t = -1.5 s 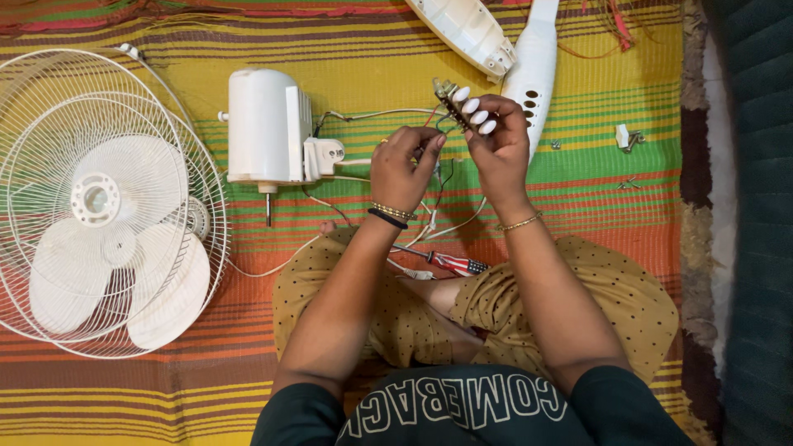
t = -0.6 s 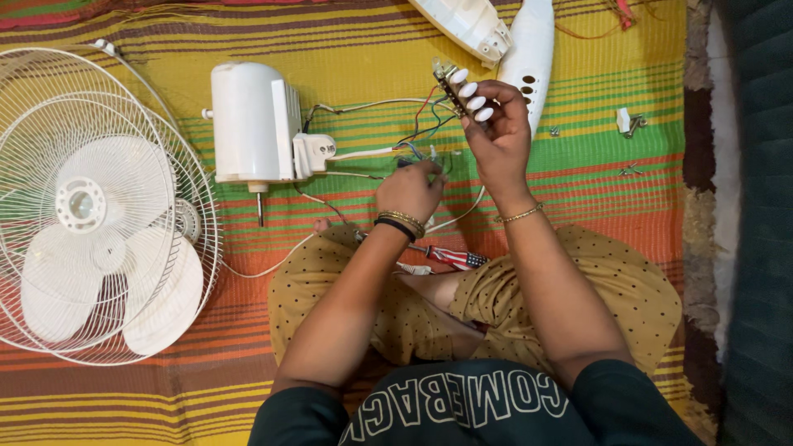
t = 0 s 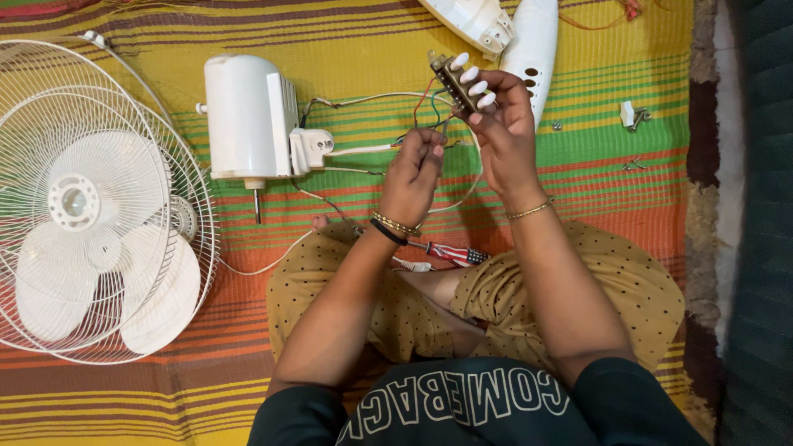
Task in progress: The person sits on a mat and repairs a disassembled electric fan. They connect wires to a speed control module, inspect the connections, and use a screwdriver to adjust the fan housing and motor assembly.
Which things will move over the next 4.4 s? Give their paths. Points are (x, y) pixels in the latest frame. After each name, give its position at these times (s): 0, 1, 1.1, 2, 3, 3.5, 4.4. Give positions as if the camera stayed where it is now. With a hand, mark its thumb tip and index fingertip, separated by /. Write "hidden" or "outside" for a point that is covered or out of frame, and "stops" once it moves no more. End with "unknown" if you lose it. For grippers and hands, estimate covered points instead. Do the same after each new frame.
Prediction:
speed control switch module with four white buttons: (461, 84) (449, 96) (449, 96) (430, 107) (422, 106) (423, 102) (413, 112)
left hand: (439, 148)/(440, 145) (433, 141)/(435, 131) (434, 141)/(435, 130) (423, 137)/(423, 129) (418, 137)/(415, 132) (427, 133)/(422, 124) (416, 138)/(408, 140)
right hand: (471, 115)/(485, 76) (461, 129)/(475, 93) (461, 129)/(473, 93) (443, 139)/(449, 107) (434, 144)/(441, 106) (447, 128)/(451, 95) (432, 147)/(436, 120)

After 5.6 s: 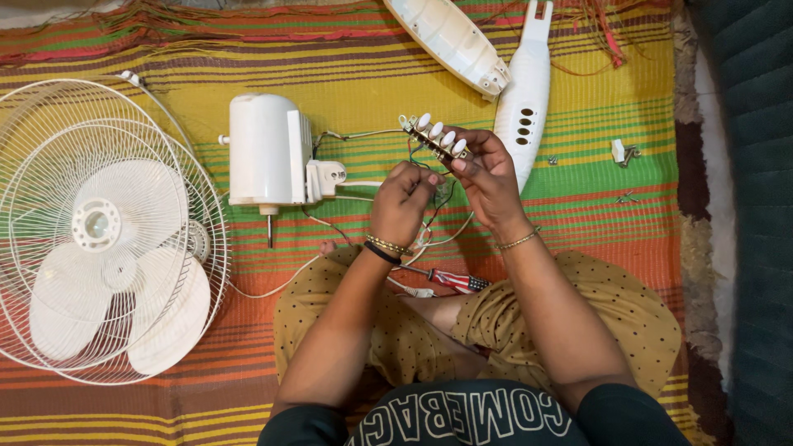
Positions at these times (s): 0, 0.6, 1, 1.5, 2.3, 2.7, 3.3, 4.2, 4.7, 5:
speed control switch module with four white buttons: (435, 139) (436, 139) (445, 143) (445, 149) (445, 151) (445, 159) (423, 167) (432, 169) (445, 158) (442, 159)
left hand: (433, 179)/(436, 182) (448, 193)/(435, 195) (427, 169)/(414, 163) (426, 176)/(400, 141) (420, 175)/(399, 142) (421, 178)/(410, 146) (397, 167)/(395, 149) (402, 171)/(401, 157) (429, 187)/(409, 142) (438, 188)/(413, 142)
right hand: (457, 162)/(463, 139) (458, 162)/(463, 139) (475, 153)/(479, 129) (479, 153)/(481, 130) (477, 158)/(478, 125) (473, 167)/(477, 132) (443, 193)/(444, 149) (440, 197)/(453, 140) (451, 181)/(472, 121) (450, 184)/(472, 113)

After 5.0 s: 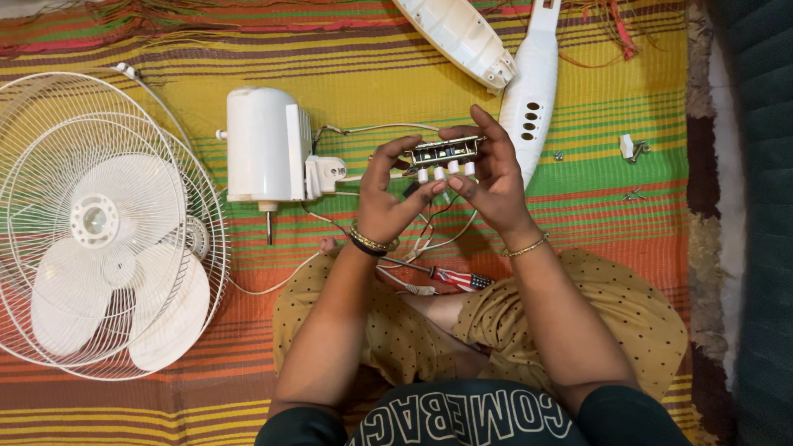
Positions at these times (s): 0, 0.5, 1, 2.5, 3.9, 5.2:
speed control switch module with four white buttons: (444, 156) (441, 165) (445, 164) (436, 162) (425, 159) (430, 164)
left hand: (439, 186)/(414, 138) (436, 190)/(416, 161) (437, 196)/(417, 160) (440, 198)/(413, 148) (436, 187)/(403, 142) (432, 196)/(404, 141)
right hand: (452, 182)/(475, 109) (473, 194)/(470, 111) (479, 186)/(470, 112) (455, 182)/(460, 144) (441, 185)/(445, 135) (451, 212)/(451, 127)

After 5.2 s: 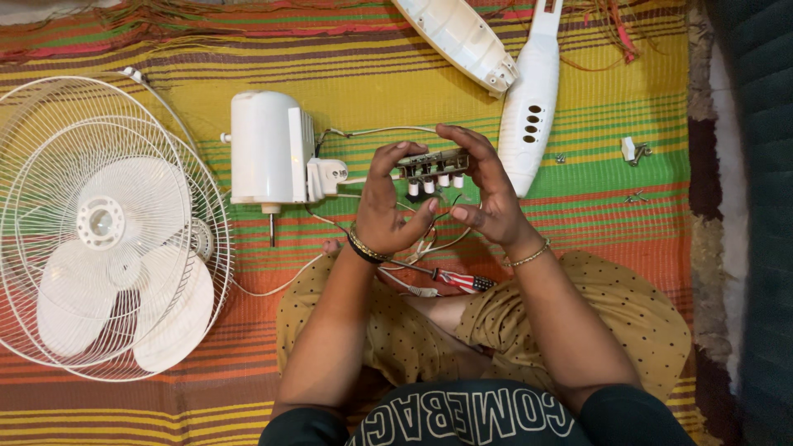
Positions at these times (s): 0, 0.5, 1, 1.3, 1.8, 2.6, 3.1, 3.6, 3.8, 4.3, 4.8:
speed control switch module with four white buttons: (432, 167) (441, 172) (442, 172) (448, 173) (447, 177) (445, 156) (444, 164) (437, 168) (427, 167) (423, 174) (428, 175)
left hand: (434, 200)/(406, 145) (435, 193)/(412, 160) (434, 193)/(415, 158) (444, 201)/(418, 147) (449, 204)/(402, 133) (420, 174)/(408, 141) (408, 165)/(413, 147) (398, 166)/(406, 150) (388, 164)/(398, 148) stops
right hand: (453, 214)/(453, 131) (459, 210)/(457, 132) (461, 209)/(459, 131) (471, 204)/(465, 131) (474, 194)/(465, 151) (446, 184)/(464, 122) (462, 188)/(468, 121) (460, 188)/(484, 116) (447, 193)/(473, 116) (445, 203)/(453, 132) (436, 201)/(439, 158)

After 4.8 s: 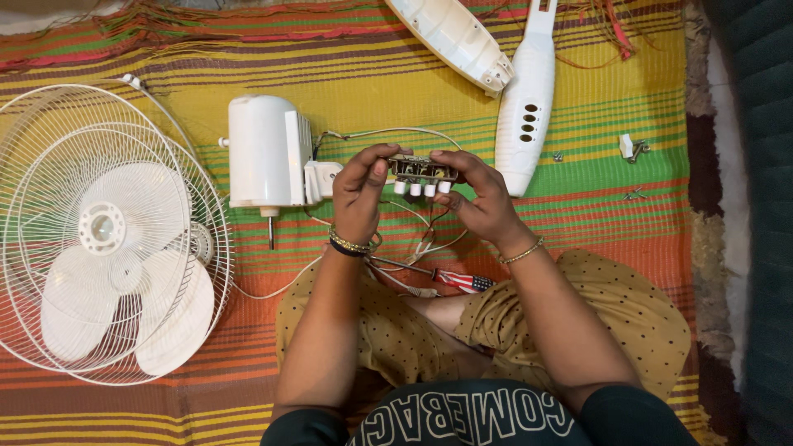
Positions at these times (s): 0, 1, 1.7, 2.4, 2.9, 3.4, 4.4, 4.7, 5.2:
speed control switch module with four white buttons: (424, 173) (426, 177) (418, 163) (409, 175) (408, 185) (440, 159) (433, 169) (434, 168) (440, 166)
left hand: (384, 164)/(395, 150) (389, 167)/(398, 156) (388, 160)/(388, 119) (401, 160)/(397, 134) (427, 177)/(421, 140) (384, 152)/(403, 176) (405, 162)/(415, 181) (400, 158)/(415, 181) (401, 167)/(410, 179)
right hand: (433, 199)/(435, 156) (438, 212)/(434, 161) (429, 192)/(431, 147) (419, 207)/(412, 160) (424, 194)/(412, 186) (447, 166)/(440, 167) (436, 179)/(429, 175) (439, 175)/(431, 169) (441, 174)/(436, 163)

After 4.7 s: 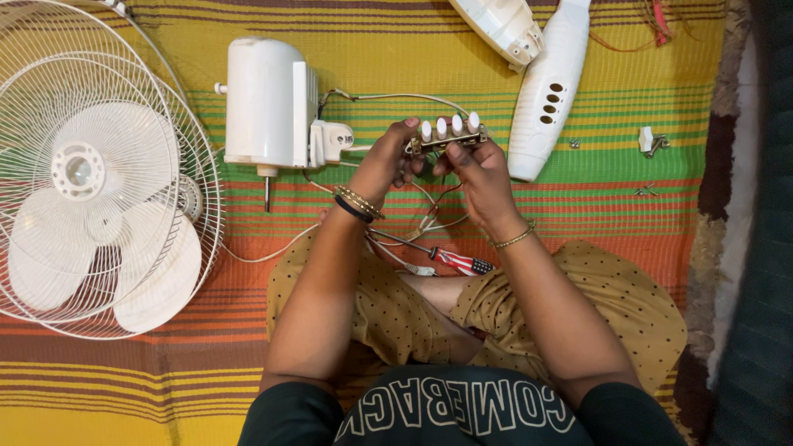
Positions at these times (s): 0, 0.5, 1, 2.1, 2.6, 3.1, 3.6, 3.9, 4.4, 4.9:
speed control switch module with four white buttons: (446, 136) (452, 134) (458, 132) (464, 130) (465, 135) (464, 134) (467, 133) (466, 125) (470, 121) (473, 119)
left hand: (411, 121)/(423, 148) (410, 130)/(417, 145) (420, 134)/(423, 143) (433, 142)/(433, 151) (435, 145)/(432, 155) (432, 143)/(430, 155) (432, 144)/(431, 153) (435, 145)/(432, 151) (440, 144)/(431, 146) (445, 148)/(436, 148)
right hand: (451, 145)/(443, 136) (454, 144)/(449, 130) (461, 147)/(457, 112) (497, 116)/(464, 124) (488, 120)/(461, 134) (499, 112)/(460, 131) (507, 109)/(456, 124) (496, 115)/(470, 124) (479, 126)/(470, 121) (480, 130)/(473, 113)

